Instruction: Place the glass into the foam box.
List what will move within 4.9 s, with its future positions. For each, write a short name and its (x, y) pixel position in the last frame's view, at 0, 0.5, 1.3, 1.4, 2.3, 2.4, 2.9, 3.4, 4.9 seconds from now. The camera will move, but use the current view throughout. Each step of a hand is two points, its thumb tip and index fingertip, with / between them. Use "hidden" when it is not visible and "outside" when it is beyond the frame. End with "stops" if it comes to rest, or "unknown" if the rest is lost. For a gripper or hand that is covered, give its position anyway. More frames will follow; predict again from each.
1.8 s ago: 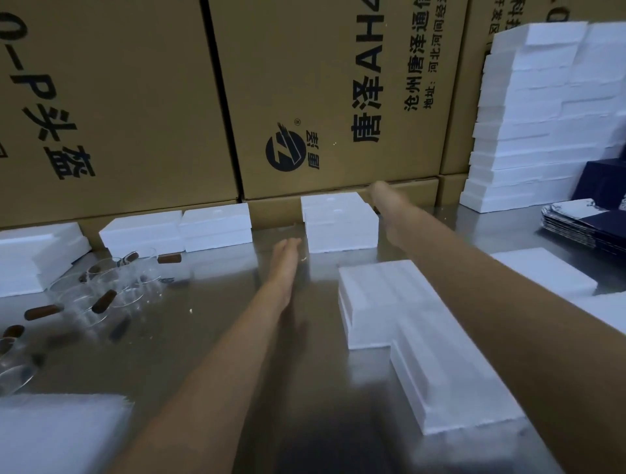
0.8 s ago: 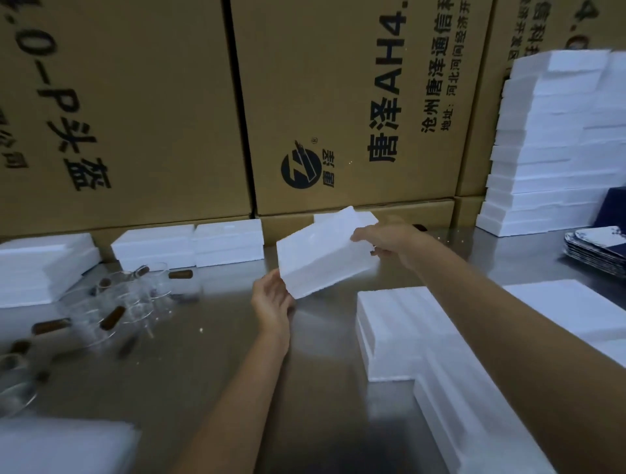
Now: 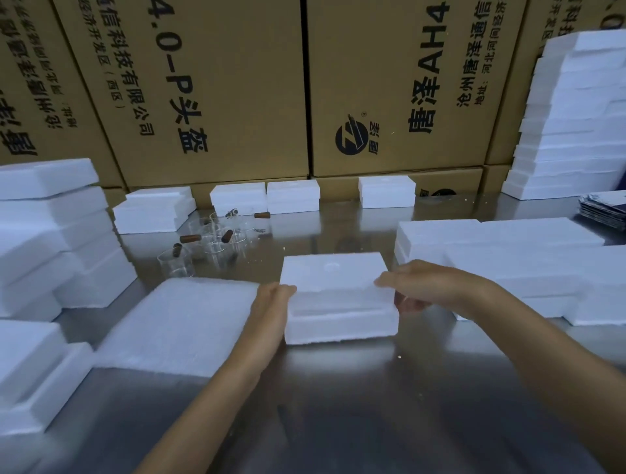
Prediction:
white foam box lid: (335, 279) (333, 241) (322, 243) (310, 234) stops
white foam box base: (341, 324) (329, 271) stops
glass cup with wooden handle: (176, 263) (176, 263) (176, 263) (176, 263) (275, 235) (306, 254) (327, 283) (333, 272) (328, 260)
left hand: (289, 283)/(295, 286) (296, 247)/(293, 256) (286, 238)/(278, 234) (271, 235)/(264, 231) (298, 233)/(264, 206) (317, 255)/(294, 226) (344, 291)/(327, 271) (339, 270)/(328, 264) (333, 280)/(316, 238)
right hand: (376, 277)/(386, 300) (363, 243)/(368, 250) (362, 238)/(358, 245) (367, 241)/(361, 249) (378, 251)/(372, 253) (384, 245)/(376, 244) (360, 281)/(364, 266) (321, 286)/(340, 256) (309, 279)/(347, 243)

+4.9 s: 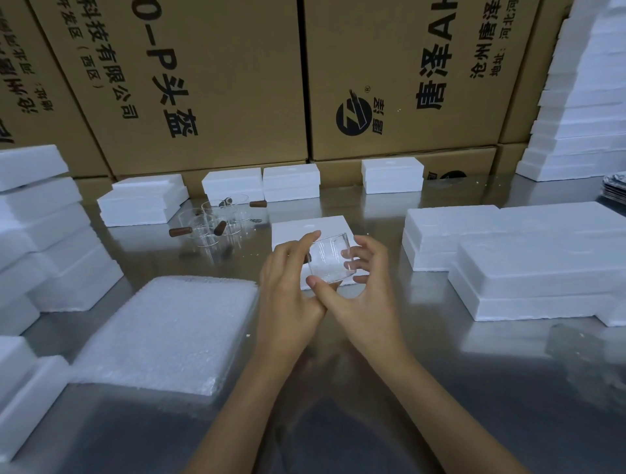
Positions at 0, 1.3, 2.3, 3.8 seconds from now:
left hand: (335, 280)/(315, 233) (325, 287)/(323, 237) (338, 285)/(311, 236) (335, 281)/(305, 241)
right hand: (308, 281)/(351, 238) (346, 250)/(349, 247) (358, 258)/(353, 256) (345, 266)/(333, 291)

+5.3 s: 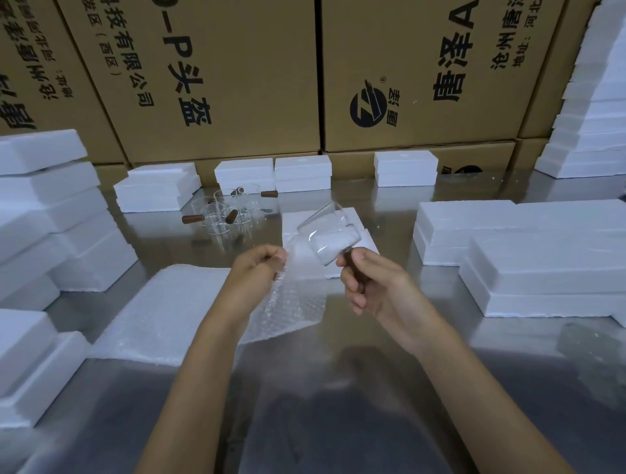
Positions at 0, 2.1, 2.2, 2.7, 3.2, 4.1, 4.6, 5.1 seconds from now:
glass cup with wooden handle: (329, 234) (305, 257) (288, 252) (263, 240) (319, 258) (340, 296) (333, 299) (334, 299)
bubble wrap sheet: (279, 298) (328, 268) (318, 258) (285, 237) (345, 247) (343, 279) (333, 294) (334, 299)
left hand: (278, 256)/(291, 259) (299, 225)/(291, 223) (279, 222)/(278, 221) (250, 216)/(265, 214) (322, 241)/(321, 235) (341, 291)/(336, 275) (335, 281)/(336, 267) (325, 272)/(333, 282)
right hand: (350, 254)/(338, 267) (354, 259)/(345, 265) (391, 242)/(378, 242) (334, 263)/(319, 302) (378, 242)/(372, 242) (350, 265)/(350, 262) (349, 285)/(344, 315) (353, 287)/(348, 310)

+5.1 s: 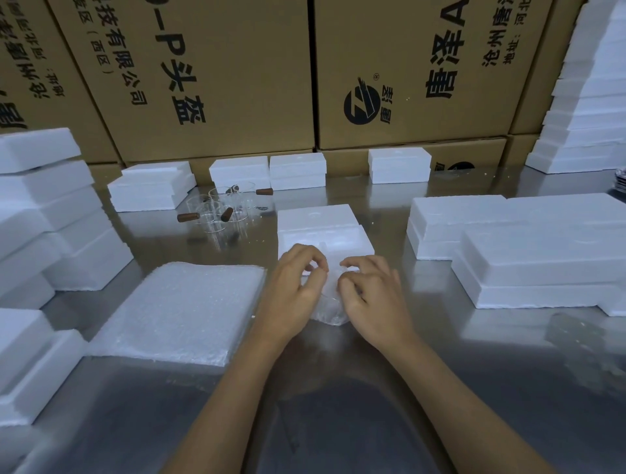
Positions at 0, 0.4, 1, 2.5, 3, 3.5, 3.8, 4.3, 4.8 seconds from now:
white foam box lid: (316, 217) (316, 217) (316, 217) (316, 217) (315, 201) (320, 209) (327, 227) stops
glass cup with wooden handle: (329, 293) (337, 294) (329, 261) (309, 253) (309, 253) (309, 253) hidden hidden hidden
bubble wrap sheet: (329, 293) (337, 293) (333, 260) (314, 252) (314, 252) (314, 252) hidden hidden hidden
left hand: (320, 267)/(328, 276) (324, 281)/(330, 295) (342, 277)/(322, 247) (292, 220)/(278, 213) (276, 220)/(296, 222) (272, 198)/(270, 190) (290, 230)/(284, 218) (293, 244)/(287, 230) (291, 238)/(293, 251)
right hand: (347, 281)/(343, 304) (360, 267)/(347, 272) (364, 254)/(358, 233) (381, 233)/(378, 227) (382, 205)/(359, 214) (395, 232)/(380, 235) (397, 238)/(384, 238) (377, 235)/(387, 245) (374, 235)/(374, 225)

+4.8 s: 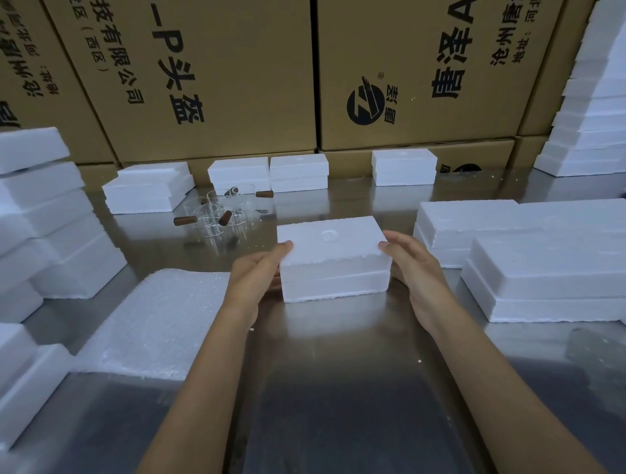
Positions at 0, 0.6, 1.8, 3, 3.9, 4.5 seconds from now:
white foam box lid: (333, 246) (333, 248) (330, 244) (330, 242) (331, 240) (350, 211)
white foam box base: (336, 285) (336, 285) (336, 285) (336, 285) (333, 276) (358, 239)
left hand: (292, 245)/(294, 258) (293, 240)/(285, 267) (287, 237)/(289, 223) (313, 250)/(315, 241) (302, 240)/(285, 225) (331, 207)/(306, 200)
right hand: (380, 242)/(380, 232) (380, 242)/(379, 239) (369, 244)/(371, 232) (350, 274)/(340, 241) (359, 268)/(368, 226) (377, 257)/(379, 257)

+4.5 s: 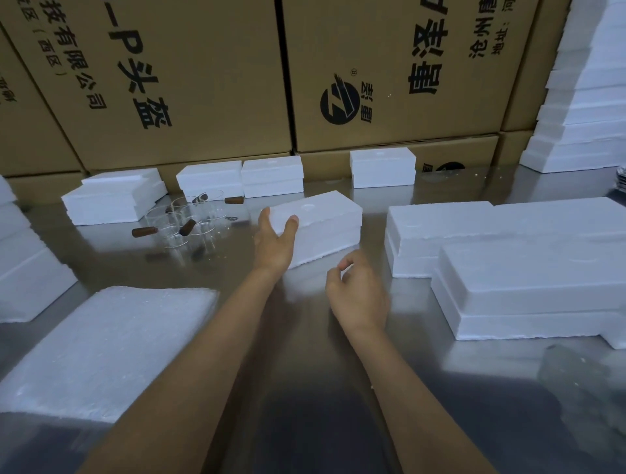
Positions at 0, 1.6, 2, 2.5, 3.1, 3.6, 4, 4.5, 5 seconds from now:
white foam box lid: (315, 218) (440, 195) stops
white foam box base: (324, 247) (393, 212) (393, 212) (393, 212) hidden hidden hidden hidden hidden
white foam box lid: (382, 159) (382, 159) (375, 159) (325, 167) (270, 247) (274, 238) (281, 252) (281, 245) (281, 245)
white foam box base: (383, 179) (383, 179) (377, 177) (332, 185) (270, 287) (254, 310) stops
glass cup with wooden handle: (176, 234) (176, 234) (176, 234) (176, 234) (176, 234) (176, 234) (176, 234) (176, 234) (192, 232)

